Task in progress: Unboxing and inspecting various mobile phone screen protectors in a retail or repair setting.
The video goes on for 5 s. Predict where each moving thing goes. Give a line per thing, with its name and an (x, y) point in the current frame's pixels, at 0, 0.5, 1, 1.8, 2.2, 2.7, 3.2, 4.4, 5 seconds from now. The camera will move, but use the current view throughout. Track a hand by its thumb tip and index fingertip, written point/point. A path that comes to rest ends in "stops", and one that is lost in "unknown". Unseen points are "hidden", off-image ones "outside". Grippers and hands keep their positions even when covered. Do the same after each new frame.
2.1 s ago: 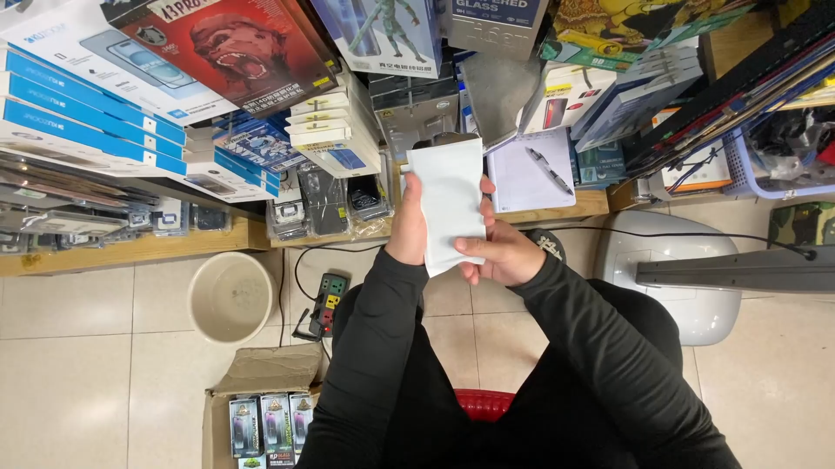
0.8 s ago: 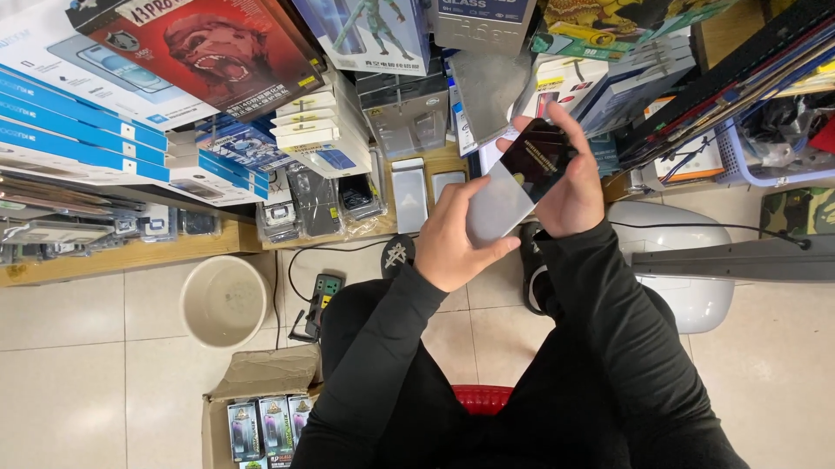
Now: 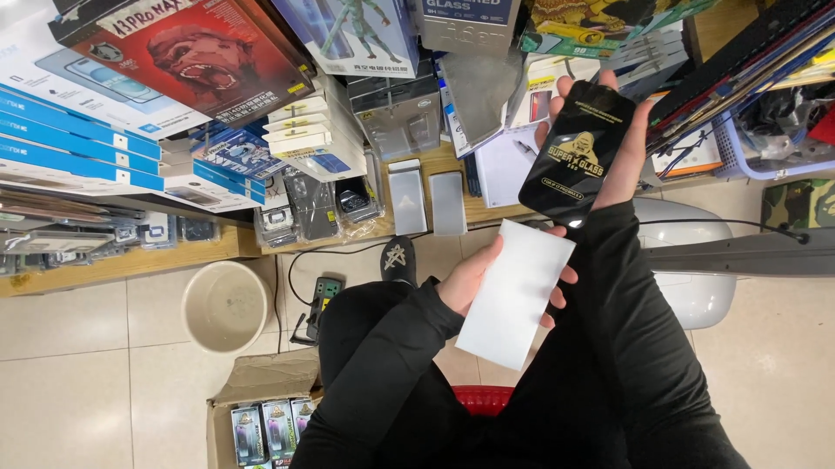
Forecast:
white paper sleeve: (514, 294) (476, 313) (460, 300) (417, 271) (428, 283) (424, 288) (426, 290) (445, 302) (411, 284)
black glass screen protector: (578, 154) (475, 239) (460, 228) (407, 200) (434, 217) (427, 215) (429, 220) (460, 236) (419, 206)
left hand: (502, 236)/(566, 234) (442, 192)/(504, 196) (429, 184)/(471, 181) (363, 160)/(431, 152) (396, 176)/(452, 160) (384, 169)/(427, 138) (392, 176)/(430, 142) (437, 189)/(476, 171) (376, 162)/(441, 162)
right hand: (646, 104)/(601, 74) (504, 170)/(471, 160) (481, 211)/(466, 153) (452, 270)/(430, 226) (484, 214)/(474, 163) (445, 285)/(416, 234) (451, 279)/(422, 228) (478, 238)/(453, 180) (424, 320)/(391, 276)

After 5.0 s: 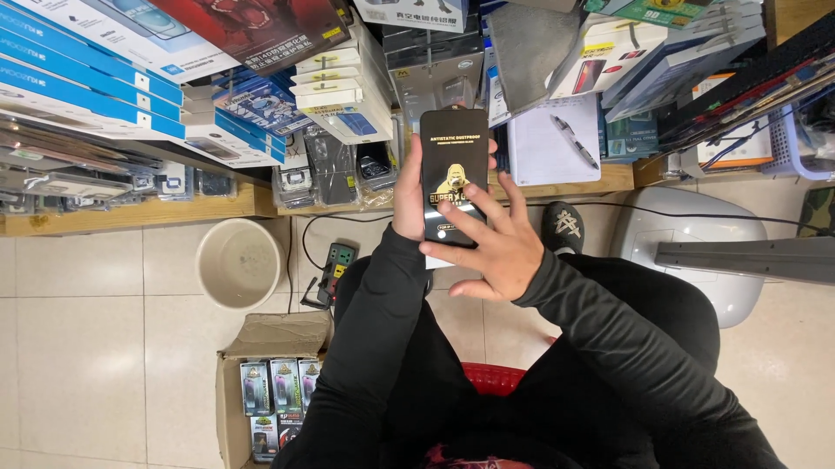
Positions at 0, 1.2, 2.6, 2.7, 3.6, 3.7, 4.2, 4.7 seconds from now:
white paper sleeve: (438, 261) (479, 278) (463, 268) (466, 265) (440, 227) (440, 228) (442, 222) (442, 231)
black glass screen protector: (454, 179) (502, 213) (476, 192) (468, 191) (426, 160) (420, 160) (409, 159) (426, 163)
left hand: (413, 127)/(483, 133) (479, 170)/(510, 136) (435, 152)/(484, 138) (427, 145)/(481, 128) (366, 132)/(387, 96) (358, 134)/(380, 95) (347, 135)/(368, 97) (364, 133)/(386, 94)
right hand: (450, 299)/(418, 251) (495, 223)/(494, 149) (515, 208)/(504, 138) (509, 213)/(495, 145) (467, 279)/(440, 230) (475, 271)/(448, 220) (490, 248)/(474, 190) (465, 289)/(440, 235)

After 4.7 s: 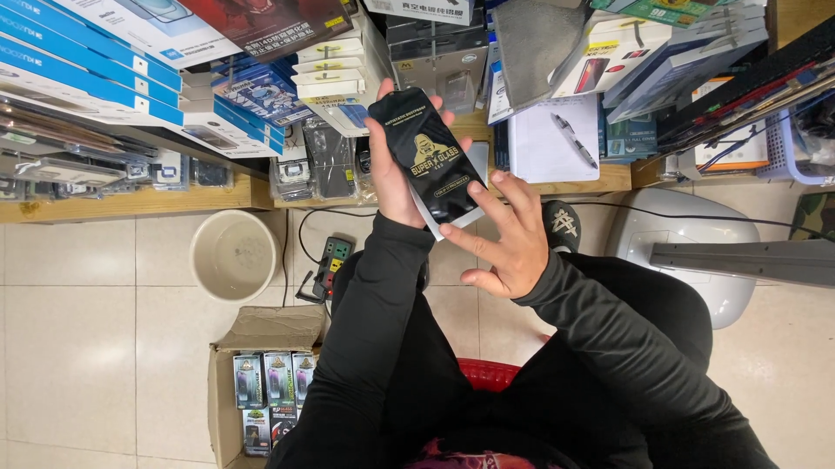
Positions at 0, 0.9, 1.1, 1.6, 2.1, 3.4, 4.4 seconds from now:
white paper sleeve: (444, 224) (464, 249) (439, 253) (459, 272) (448, 258) (463, 263) (463, 181)
black glass screen protector: (429, 155) (495, 201) (453, 175) (491, 207) (456, 183) (492, 202) (523, 173)
left hand: (368, 123)/(390, 85) (472, 156)/(509, 124) (412, 125)/(452, 92) (479, 153)/(517, 133) (421, 126)/(470, 100) (467, 159)/(513, 118) (445, 137)/(468, 98)
right hand: (467, 282)/(442, 228) (530, 212)/(515, 139) (460, 292)/(429, 241) (509, 219)/(488, 162) (472, 286)/(440, 234) (530, 199)/(531, 127) (549, 159)/(523, 118)

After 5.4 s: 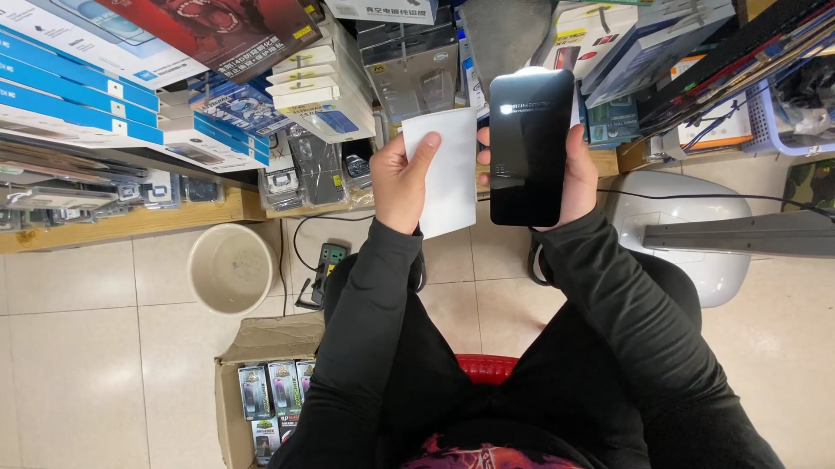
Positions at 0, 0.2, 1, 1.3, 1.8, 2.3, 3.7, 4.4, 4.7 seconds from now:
white paper sleeve: (442, 172) (441, 170) (460, 159) (471, 155) (474, 164) (478, 164) (474, 211) (470, 203) (435, 178)
black glass screen protector: (528, 149) (526, 150) (530, 135) (582, 111) (571, 114) (564, 115) (504, 138) hidden hidden
left hand: (437, 132)/(438, 152) (436, 133)/(437, 150) (457, 152)/(450, 157) (452, 169)/(469, 158) (461, 170)/(472, 167) (465, 168)/(471, 169) (471, 159)/(479, 157) (465, 153)/(503, 151) (417, 130)/(426, 134)
right hand: (578, 127)/(502, 119) (575, 130)/(500, 121) (561, 123)/(549, 70) (622, 100)/(654, 47) (603, 108)/(644, 52) (586, 109)/(636, 52) (499, 180)/(526, 80) (500, 159)/(510, 120) (445, 241)/(447, 253)

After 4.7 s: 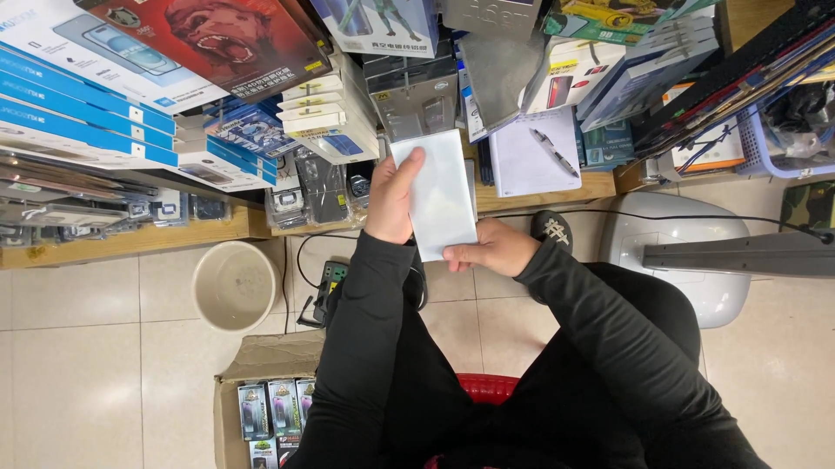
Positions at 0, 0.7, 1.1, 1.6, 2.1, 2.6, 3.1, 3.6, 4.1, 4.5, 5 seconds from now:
white paper sleeve: (437, 195) (499, 196) (483, 217) (438, 211) (448, 197) (409, 169) (418, 168) (419, 168) (415, 179) stops
white paper sleeve: (460, 175) (460, 175) (460, 175) (460, 175) (460, 175) (460, 175) (460, 175) (460, 175) (460, 175) (459, 178) (468, 208)
left hand: (420, 150)/(428, 154) (483, 183)/(474, 193) (477, 172)/(477, 182) (409, 153)/(424, 157) (471, 203)/(439, 188) (430, 185)/(395, 178) (434, 187)/(404, 178) (436, 187)/(408, 179) (463, 210)/(444, 225) (455, 212)/(459, 225) (473, 230)/(460, 235)
right hand: (446, 256)/(448, 268) (515, 150)/(506, 171) (488, 169)/(485, 175) (444, 236)/(446, 242) (469, 263)/(473, 241) (497, 301)/(489, 272) (499, 293)/(494, 266) (497, 297)/(491, 271) (497, 295)/(490, 268) (498, 292)/(493, 268) (503, 236)/(510, 218)

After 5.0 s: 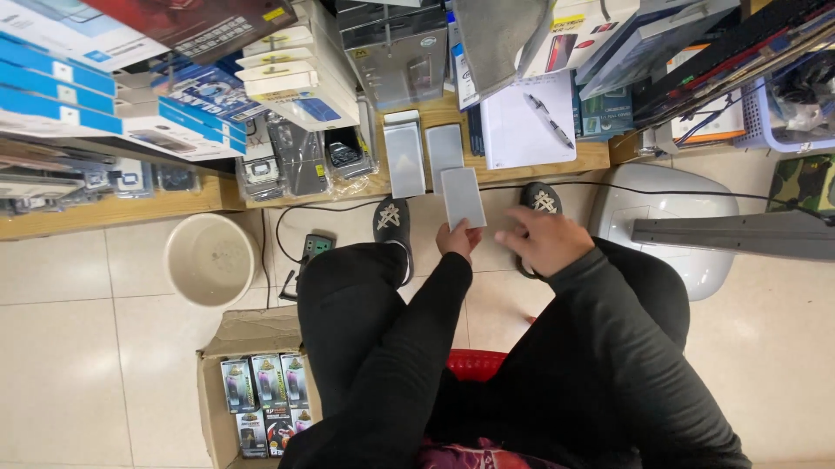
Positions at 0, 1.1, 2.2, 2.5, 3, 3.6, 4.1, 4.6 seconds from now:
white paper sleeve: (462, 199) (445, 265) (391, 252) (430, 245) (507, 253) (513, 251) (529, 252) (559, 352)
black glass screen protector: hidden hidden hidden (430, 134) (526, 194) (533, 197) (573, 193) (575, 227)
left hand: (465, 218)/(451, 222) (391, 193)/(493, 192) (339, 211)/(448, 196) (387, 211)/(483, 196) (507, 255)/(491, 184) (480, 248)/(486, 188) (488, 250)/(494, 187) (506, 257)/(571, 270)
right hand: (500, 234)/(507, 213) (456, 263)/(455, 281) (418, 290)/(420, 276) (431, 283)/(431, 265) (524, 242)/(532, 144) (554, 188)/(539, 181) (629, 170)/(611, 154) (658, 169)/(562, 161)

